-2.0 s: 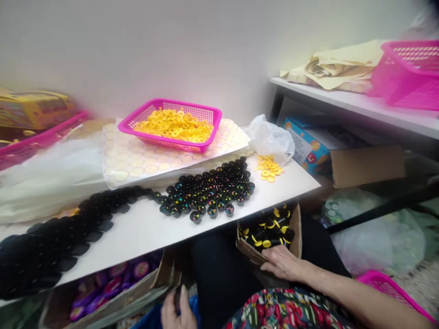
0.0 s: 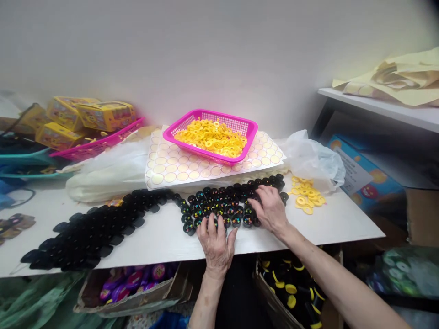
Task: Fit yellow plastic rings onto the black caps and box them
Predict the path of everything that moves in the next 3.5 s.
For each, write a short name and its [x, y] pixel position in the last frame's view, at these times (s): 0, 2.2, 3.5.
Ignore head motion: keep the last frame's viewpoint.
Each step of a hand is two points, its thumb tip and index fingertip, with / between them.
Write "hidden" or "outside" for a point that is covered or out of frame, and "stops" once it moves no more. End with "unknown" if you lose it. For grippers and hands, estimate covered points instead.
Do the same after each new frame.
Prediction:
cluster of black caps with colored bits: [232, 204] [226, 197] [226, 197]
handful of yellow plastic rings: hidden [223, 152] [237, 121]
right hand: [250, 201]/[252, 193] [217, 163]/[217, 152] [241, 129]/[239, 124]

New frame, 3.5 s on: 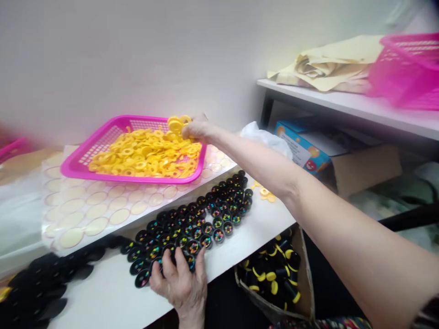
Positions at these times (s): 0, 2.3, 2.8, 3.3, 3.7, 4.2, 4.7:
handful of yellow plastic rings: [180, 125] [264, 178] [264, 178] hidden hidden hidden hidden
handful of yellow plastic rings: hidden [148, 151] [242, 147] [264, 166] [274, 172] [272, 172] [262, 166]
single yellow plastic ring: hidden hidden hidden [322, 254] [322, 254] [328, 252] [333, 250]
right hand: [185, 136]/[181, 130] [147, 153]/[152, 151] [253, 163]/[247, 161] [267, 171]/[262, 166] [310, 213]/[307, 215] [298, 258]/[294, 263] [322, 250]/[321, 252]

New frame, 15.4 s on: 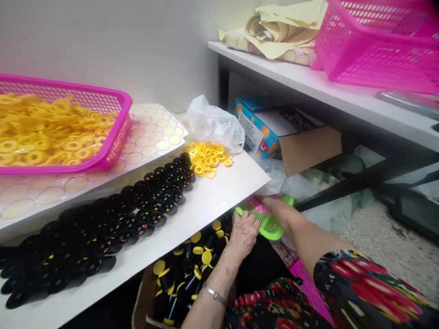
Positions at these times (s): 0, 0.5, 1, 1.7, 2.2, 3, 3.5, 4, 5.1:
handful of small pink pieces: hidden hidden hidden [273, 200] [240, 171] [226, 180] [219, 179] [223, 177] [223, 177]
left hand: [256, 225]/[257, 228] [256, 223]/[258, 225] [253, 224]/[255, 226] [253, 224]/[256, 224] [253, 224]/[255, 225] [253, 224]/[259, 216] [253, 225]/[254, 223] stops

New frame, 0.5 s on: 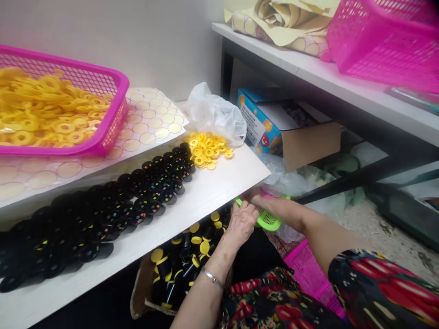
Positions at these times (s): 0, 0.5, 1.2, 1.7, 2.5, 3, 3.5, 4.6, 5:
small green basket: [266, 210] [265, 209] [264, 211] [262, 212] [263, 219] [260, 214] [261, 213] [266, 208] [263, 208]
handful of small pink pieces: hidden hidden [270, 194] [239, 164] [224, 173] [218, 172] [222, 169] stops

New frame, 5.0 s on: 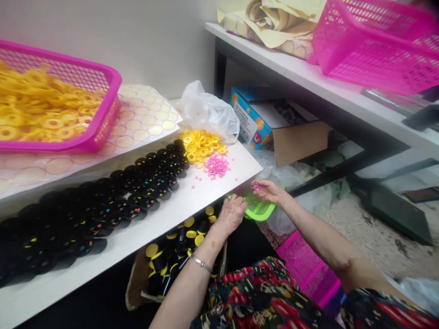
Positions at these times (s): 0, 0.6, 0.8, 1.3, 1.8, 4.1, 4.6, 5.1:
small green basket: [256, 203] [258, 204] [259, 203] [260, 200] [249, 193] hidden hidden hidden
small bunch of pink pieces: [257, 186] [226, 161] stops
left hand: [244, 210]/[246, 210] [243, 211]/[246, 210] [243, 210]/[246, 210] [245, 207]/[246, 207] [225, 240]/[224, 232] [223, 258]/[226, 245] [222, 259]/[226, 246] [226, 262]/[231, 253]
right hand: [253, 184]/[253, 186] [227, 162]/[227, 165] [241, 157]/[240, 161] [262, 207]/[261, 210] [257, 196]/[259, 195] unknown

